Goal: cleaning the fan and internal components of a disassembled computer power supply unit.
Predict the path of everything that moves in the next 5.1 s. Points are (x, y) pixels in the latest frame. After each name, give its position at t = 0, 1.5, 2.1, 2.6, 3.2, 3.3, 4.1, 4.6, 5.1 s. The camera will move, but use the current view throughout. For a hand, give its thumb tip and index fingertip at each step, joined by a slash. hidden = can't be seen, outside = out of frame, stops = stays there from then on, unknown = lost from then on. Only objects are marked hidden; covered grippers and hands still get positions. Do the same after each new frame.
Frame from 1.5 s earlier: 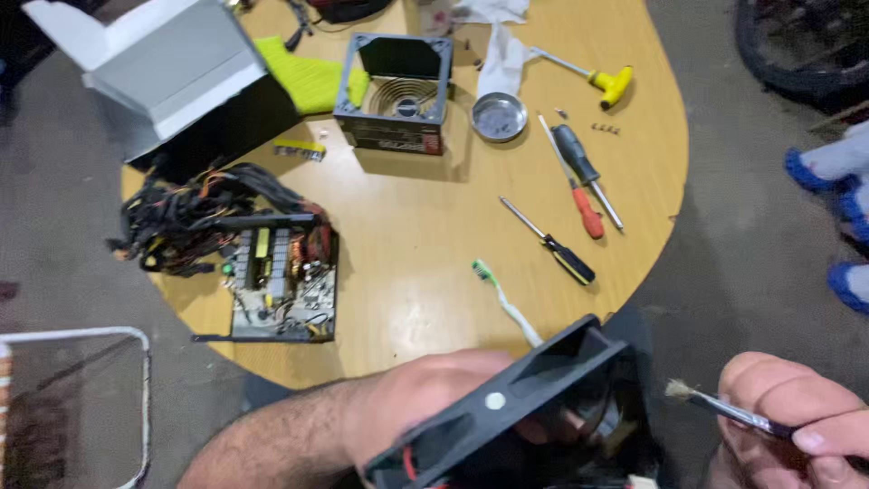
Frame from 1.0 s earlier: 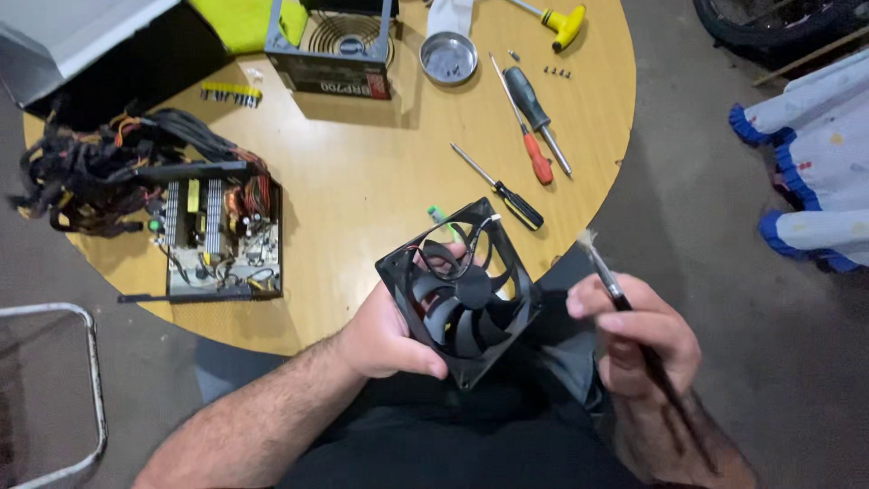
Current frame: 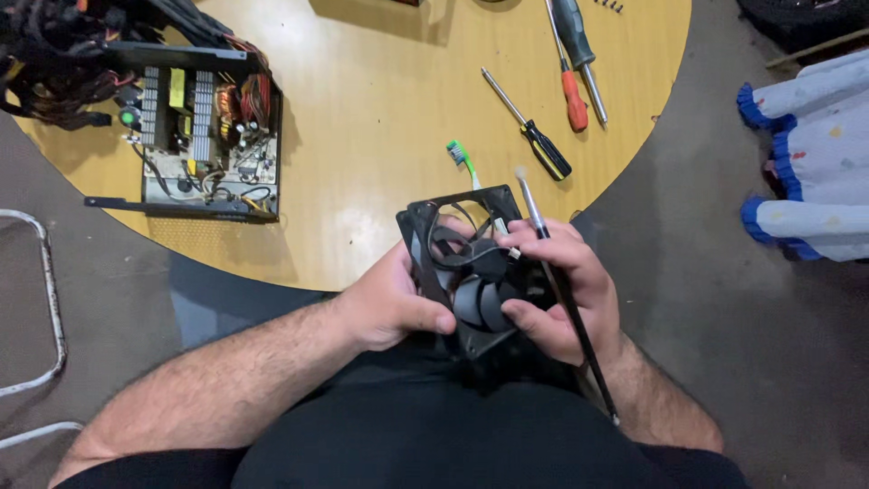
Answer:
black computer fan: (470, 269) (490, 233) (402, 195) (387, 182) (386, 183) (386, 182) (428, 207) (430, 218) (430, 215)
long black paintbrush: (568, 299) (607, 253) (531, 254) (532, 226) (538, 175) (545, 170) (657, 255) (601, 294) (618, 246)
green and white toothbrush: (472, 178) (472, 178) (487, 201) (502, 151) (510, 122) (526, 114) (531, 109) stops
black and yellow screwdriver: (527, 126) (527, 126) (527, 126) (527, 126) (531, 117) (543, 119) (551, 110) stops
left hand: (457, 334)/(470, 234) (429, 266)/(437, 192) (376, 216)/(387, 183) (360, 207)/(378, 170) (357, 203)/(377, 172) (356, 201)/(376, 173) (403, 228)/(405, 177) (398, 227)/(400, 196) (403, 228)/(406, 196)
right hand: (499, 305)/(523, 246) (575, 220)/(553, 200) (495, 233)/(507, 211) (512, 197)/(520, 187) (521, 156)/(528, 137) (530, 152)/(537, 131) (570, 269)/(540, 238) (504, 265)/(503, 262) (493, 240)/(490, 229)

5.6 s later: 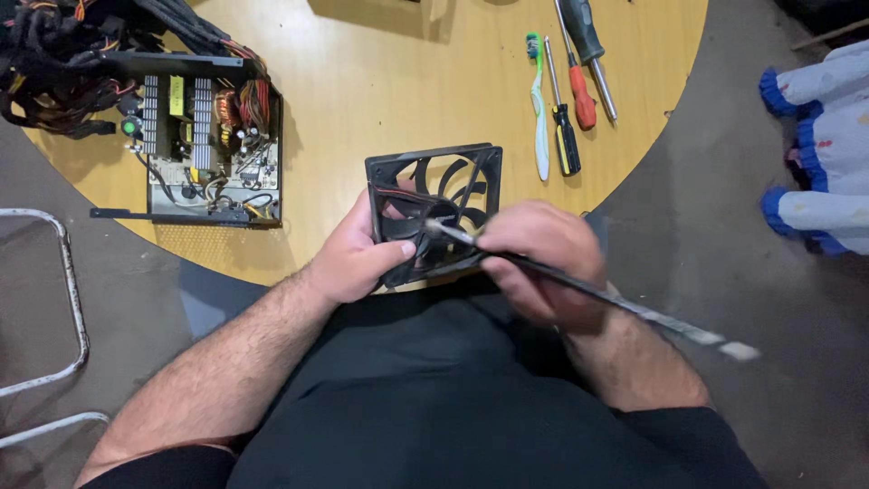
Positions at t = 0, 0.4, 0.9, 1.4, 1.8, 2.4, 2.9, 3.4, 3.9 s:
black computer fan: (434, 215) (425, 196) (424, 191) (430, 197) (431, 197) (426, 197) (415, 199) (411, 193) (425, 203)
long black paintbrush: (581, 285) (577, 297) (521, 302) (551, 277) (549, 279) (543, 270) (567, 264) (510, 299) (553, 289)
left hand: (413, 246)/(410, 185) (404, 237)/(403, 175) (405, 229)/(401, 178) (410, 229)/(402, 189) (409, 229)/(401, 199) (407, 223)/(400, 188) (396, 223)/(396, 191) (394, 233)/(419, 179) (409, 247)/(429, 181)
right hand: (489, 265)/(475, 249) (499, 280)/(491, 267) (468, 264)/(466, 254) (478, 254)/(469, 254) (482, 260)/(478, 264) (475, 255)/(473, 263) (492, 254)/(478, 247) (459, 273)/(449, 265) (475, 278)/(466, 277)

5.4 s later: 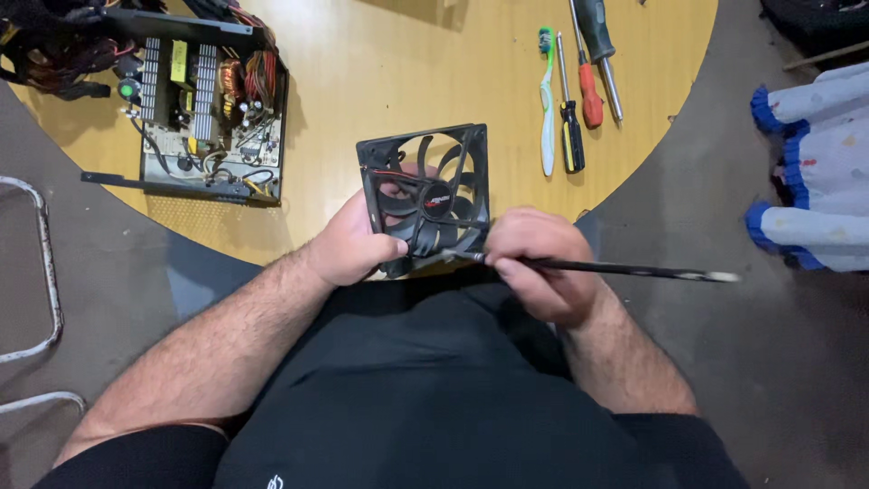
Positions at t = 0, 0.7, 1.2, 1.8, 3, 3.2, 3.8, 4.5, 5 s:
black computer fan: (428, 198) (418, 183) (421, 187) (422, 184) (423, 195) (421, 194) (455, 175) (543, 155) (510, 118)
long black paintbrush: (587, 266) (522, 292) (536, 290) (527, 295) (556, 277) (556, 275) (706, 301) (824, 268) (750, 267)
left hand: (414, 246)/(433, 183) (398, 224)/(420, 166) (404, 231)/(422, 170) (415, 235)/(423, 180) (410, 238)/(418, 163) (408, 234)/(421, 164) (423, 191)/(440, 182) (455, 194)/(554, 124) (493, 128)/(512, 124)
right hand: (494, 265)/(487, 269) (469, 256)/(462, 249) (473, 269)/(463, 259) (471, 274)/(457, 260) (483, 264)/(476, 272) (482, 261)/(469, 265) (667, 309)/(630, 276) (818, 264)/(830, 247) (657, 240)/(651, 218)

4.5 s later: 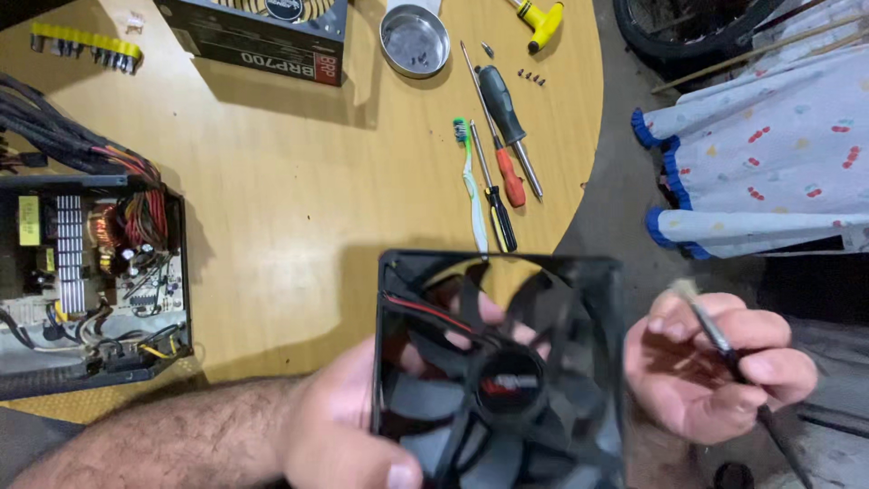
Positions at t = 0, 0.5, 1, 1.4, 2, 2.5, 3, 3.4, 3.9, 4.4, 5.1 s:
black computer fan: (500, 380) (446, 261) (442, 274) (443, 272) (446, 262) (446, 267) (449, 284) (443, 279) (438, 286) (443, 283) (445, 277)
long black paintbrush: (754, 401) (698, 419) (602, 421) (579, 393) (596, 413) (618, 376) (586, 401) (582, 404) (587, 402) (594, 391) (623, 376)
left hand: (416, 470)/(500, 317) (430, 277)/(448, 262) (436, 301)/(450, 269) (446, 299)/(463, 261) (445, 301)/(458, 255) (442, 302)/(457, 252) (438, 312)/(441, 270) (444, 325)/(444, 261) (431, 314)/(419, 255) (449, 322)/(428, 251) (438, 319)/(434, 219)
right hand: (750, 402)/(753, 375) (611, 392)/(599, 358) (508, 362)/(496, 339) (484, 356)/(473, 347) (505, 368)/(491, 354) (515, 350)/(504, 346) (504, 365)/(491, 352) (498, 367)/(485, 355) (504, 360)/(489, 349) (503, 349)/(491, 341) (516, 347)/(502, 340)

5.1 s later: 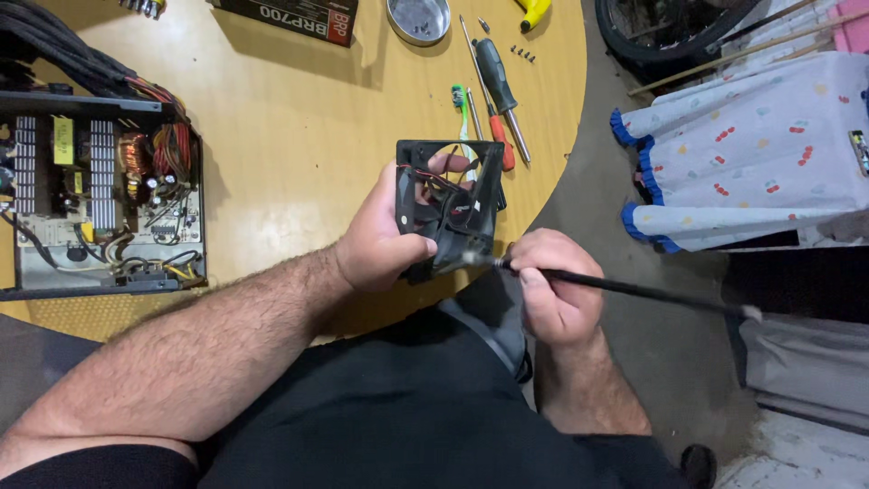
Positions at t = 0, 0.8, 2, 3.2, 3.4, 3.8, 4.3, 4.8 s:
black computer fan: (451, 209) (448, 210) (465, 194) (474, 191) (472, 191) (472, 189) (471, 188) (472, 197)
long black paintbrush: (604, 284) (572, 299) (603, 299) (620, 270) (612, 270) (637, 249) (632, 253) (611, 267)
left hand: (443, 247)/(443, 157) (431, 233)/(433, 153) (434, 200)/(452, 179) (466, 218)/(465, 173) (461, 219)/(460, 174) (457, 223)/(453, 179) (461, 220)/(454, 178) (462, 209)/(456, 182)
right hand: (513, 265)/(501, 262) (500, 271)/(490, 265) (531, 271)/(529, 246) (543, 248)/(529, 248) (537, 237)/(528, 234) (554, 237)/(542, 242) (549, 227)/(535, 233) (535, 239)/(524, 235)

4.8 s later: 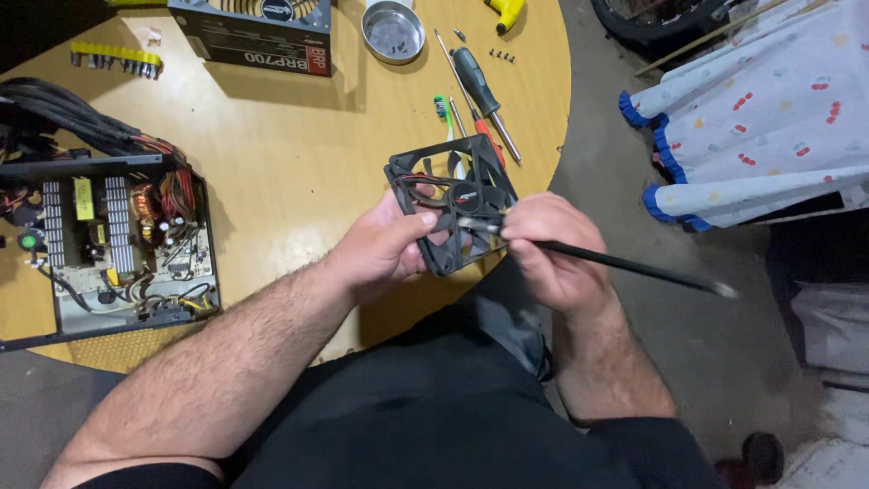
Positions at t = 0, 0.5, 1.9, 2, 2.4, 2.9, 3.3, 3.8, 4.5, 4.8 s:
long black paintbrush: (592, 255) (584, 259) (618, 247) (602, 255) (591, 250) (567, 281) (602, 267) (571, 265) (578, 255) (575, 265)
left hand: (445, 215)/(439, 190) (439, 222)/(427, 200) (436, 226)/(425, 187) (433, 225)/(418, 181) (436, 234)/(433, 191) (440, 228)/(434, 194) (438, 229)/(434, 195) (441, 228)/(438, 187) (442, 236)/(435, 192) (435, 225)/(429, 185)
right hand: (513, 237)/(504, 234) (502, 241)/(496, 243) (528, 237)/(513, 241) (512, 237)/(504, 237) (518, 228)/(510, 229) (495, 253)/(491, 254) (514, 259)/(509, 270) (497, 253)/(493, 257) stops

